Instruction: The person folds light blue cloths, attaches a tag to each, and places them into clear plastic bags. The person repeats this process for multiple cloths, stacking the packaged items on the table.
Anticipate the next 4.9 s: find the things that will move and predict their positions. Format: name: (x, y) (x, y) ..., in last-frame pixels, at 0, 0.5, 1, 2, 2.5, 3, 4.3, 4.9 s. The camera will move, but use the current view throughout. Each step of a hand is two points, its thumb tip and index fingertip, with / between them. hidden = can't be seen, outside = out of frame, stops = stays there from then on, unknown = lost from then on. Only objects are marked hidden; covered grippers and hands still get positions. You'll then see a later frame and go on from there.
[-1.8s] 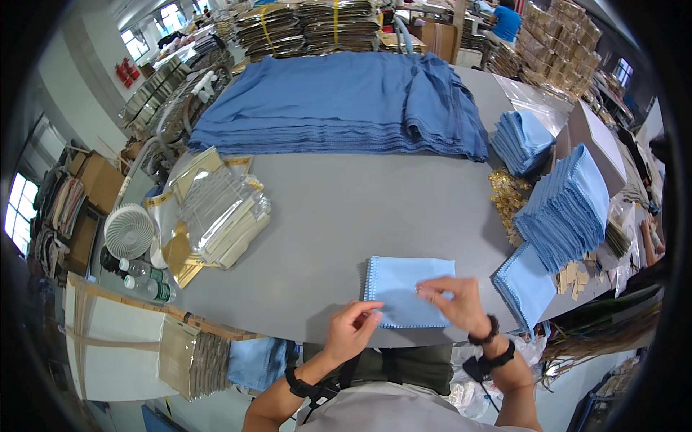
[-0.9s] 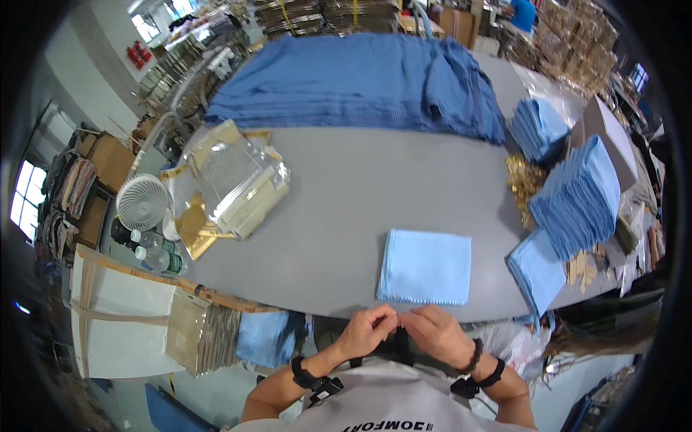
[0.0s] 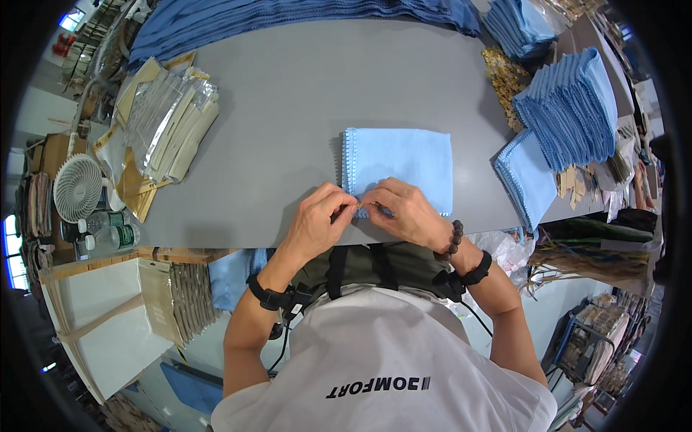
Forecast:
kraft paper hang tag with string: hidden hidden hidden hidden hidden (571, 146) (423, 174) (423, 176)
right hand: (372, 209)/(368, 203) (367, 209)/(364, 200) (370, 208)/(367, 198) (555, 181)/(556, 182) (574, 179)/(573, 181) (582, 156)/(575, 147) (369, 216)/(370, 209) (366, 214)/(368, 209)

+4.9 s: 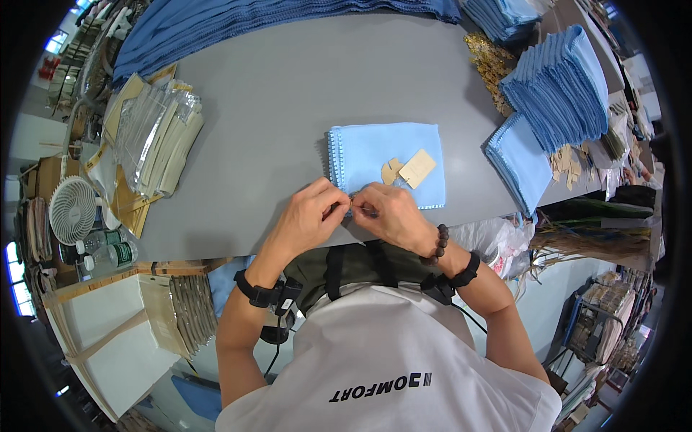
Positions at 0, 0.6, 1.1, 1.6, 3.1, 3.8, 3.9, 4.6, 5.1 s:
light blue folded cloth: (386, 164) (385, 164) (386, 165) (386, 165) (388, 162) (418, 136) stops
kraft paper hang tag with string: (413, 168) (415, 165) (394, 159) (394, 158) (389, 160) (418, 130) stops
clear printed plastic bag: hidden hidden hidden hidden hidden (136, 132) (132, 129) (268, 126) (272, 131)
left hand: (342, 207)/(342, 203) (356, 189)/(352, 187) (354, 186)/(349, 184) (355, 188)/(348, 187) (358, 194)/(353, 193) (144, 168)/(140, 162) (139, 164)/(135, 159) (299, 179)/(295, 165) (303, 185)/(301, 181)
right hand: (358, 212)/(360, 206) (396, 195)/(392, 186) (372, 188)/(372, 184) (373, 188)/(371, 183) (369, 195)/(368, 194) (393, 154)/(393, 144) (393, 152)/(394, 141) (308, 176)/(312, 171) (316, 176)/(317, 173)

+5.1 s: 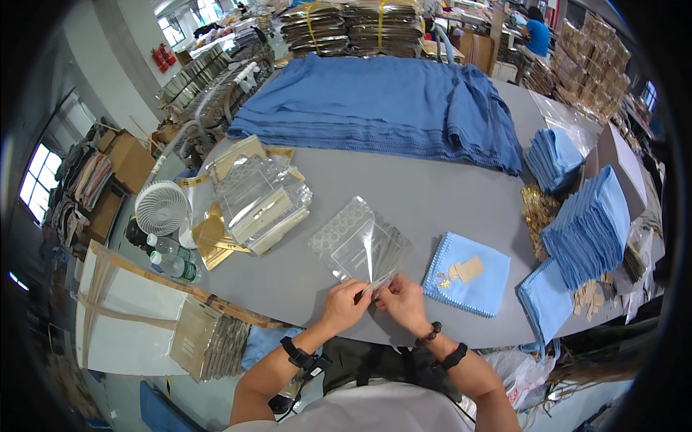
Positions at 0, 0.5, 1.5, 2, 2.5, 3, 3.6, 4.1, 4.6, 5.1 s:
light blue folded cloth: (467, 274) (464, 274) (452, 287) (410, 308) (425, 286) (419, 286) (401, 277) (384, 261) (382, 271) (372, 280)
kraft paper hang tag with string: (467, 270) (456, 271) hidden hidden hidden hidden (401, 276) (387, 248) (381, 251) (380, 261)
clear printed plastic bag: (360, 242) (367, 239) (378, 251) (359, 269) (392, 256) (383, 260) (383, 257) (378, 254) (381, 273) (373, 283)
small gold charm pin: (443, 283) hidden hidden hidden hidden hidden (369, 269) (352, 248) stops
left hand: (371, 291)/(370, 287) (376, 289)/(386, 275) (420, 271)/(414, 260) (419, 271)/(412, 267) (400, 296)/(390, 303) (380, 285)/(379, 270) (388, 330)/(391, 326) (394, 320)/(380, 324) (355, 280)/(355, 261) (375, 359)/(373, 354)
right hand: (382, 287)/(383, 285) (444, 282)/(456, 250) (410, 285)/(418, 253) (377, 320)/(377, 290) (390, 279)/(404, 248) (385, 288)/(397, 251) (423, 312)/(419, 305) (388, 296)/(378, 263) (395, 327)/(373, 310) (413, 318)/(418, 329)

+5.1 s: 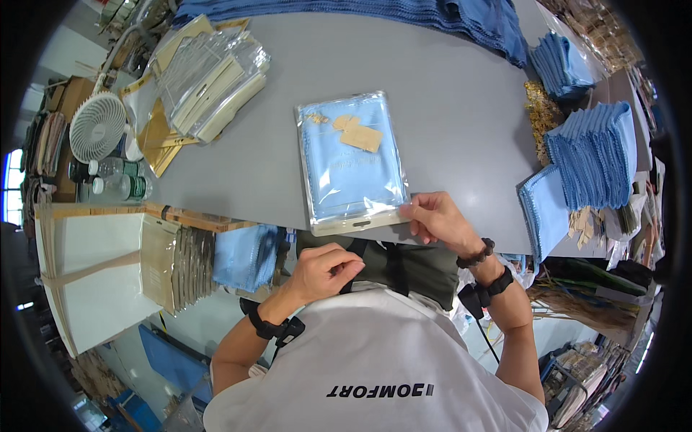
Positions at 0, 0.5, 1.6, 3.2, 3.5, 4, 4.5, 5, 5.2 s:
light blue folded cloth: (349, 160) (324, 181) hidden hidden hidden hidden hidden hidden hidden
light blue folded cloth: (544, 210) (544, 210) (544, 210) (486, 181) (453, 175) (428, 175) stops
kraft paper hang tag with string: (359, 135) (338, 167) hidden hidden hidden hidden hidden hidden hidden
kraft paper hang tag with string: hidden hidden hidden (556, 172) (556, 172) (528, 188) (489, 207) (460, 195) (460, 195)
clear printed plastic bag: (351, 163) (323, 187) (295, 219) hidden hidden hidden hidden hidden hidden
small gold charm pin: (318, 119) (305, 135) hidden hidden hidden hidden hidden hidden hidden
left hand: (359, 260)/(356, 254) (344, 248)/(346, 241) (300, 237)/(304, 229) (422, 194)/(433, 182) (399, 192)/(411, 175) (379, 200)/(385, 182) (380, 196)/(383, 178) stops
right hand: (402, 208)/(408, 222) (355, 251)/(362, 268) (355, 284)/(343, 264) (438, 212)/(436, 193) (493, 172)/(493, 160) (536, 151)/(537, 150) (465, 155)/(466, 147) (504, 123)/(504, 119) (515, 126)/(516, 123)

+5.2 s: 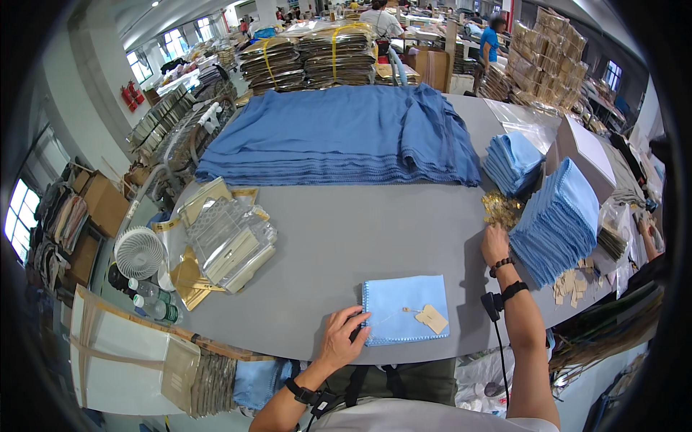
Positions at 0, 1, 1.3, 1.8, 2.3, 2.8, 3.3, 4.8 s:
small gold charm pin: hidden (437, 279) (392, 337) (385, 336) (378, 334) (372, 332) (410, 306) (410, 306)
left hand: (369, 329)/(369, 314) (379, 330)/(379, 318) (393, 343)/(391, 341) (379, 361)/(382, 368) (368, 337)/(368, 332) (367, 337)/(366, 335) (367, 337)/(366, 335) (380, 324)/(377, 324)
right hand: (487, 236)/(486, 233) (447, 282)/(442, 278) (400, 343)/(389, 336) (391, 366)/(384, 359) (387, 336)/(383, 331) (381, 336)/(378, 330) (379, 327)/(380, 321) (400, 333)/(397, 323)

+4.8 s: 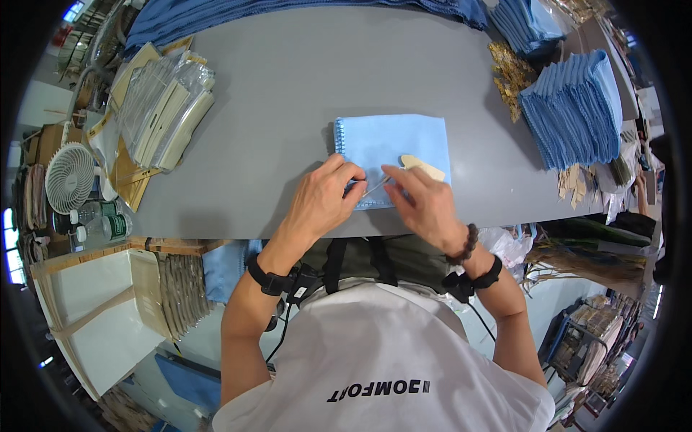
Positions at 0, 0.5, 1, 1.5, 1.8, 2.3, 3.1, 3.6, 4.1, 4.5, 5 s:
light blue folded cloth: (391, 158) (392, 158) (392, 158) (393, 157) (394, 159) (425, 146) (432, 140) (432, 140) (432, 140) (426, 143) (407, 162)
kraft paper hang tag with string: (424, 168) (396, 157) (402, 158) (401, 160) (394, 166) (420, 146) (427, 141) (427, 141) (427, 141) (408, 140) (386, 156)
clear printed plastic bag: hidden hidden hidden hidden hidden (152, 105) (272, 121) (278, 122) (284, 119) (287, 113) (306, 114)
left hand: (361, 181)/(357, 181) (363, 182)/(359, 181) (358, 184)/(354, 184) (362, 186)/(358, 185) (353, 186)/(350, 183) (147, 158)/(142, 148) (304, 178)/(302, 171) (311, 179)/(309, 174) (305, 180)/(301, 170) (316, 171)/(324, 146) (354, 146)/(346, 143)
right hand: (388, 194)/(385, 181) (381, 178)/(378, 173) (382, 187)/(378, 182) (383, 186)/(373, 183) (369, 193)/(363, 191) (391, 172)/(389, 164) (315, 165)/(319, 164) (317, 168)/(319, 174) (350, 174)/(352, 162) (392, 158)/(399, 114) (371, 153)/(381, 135)

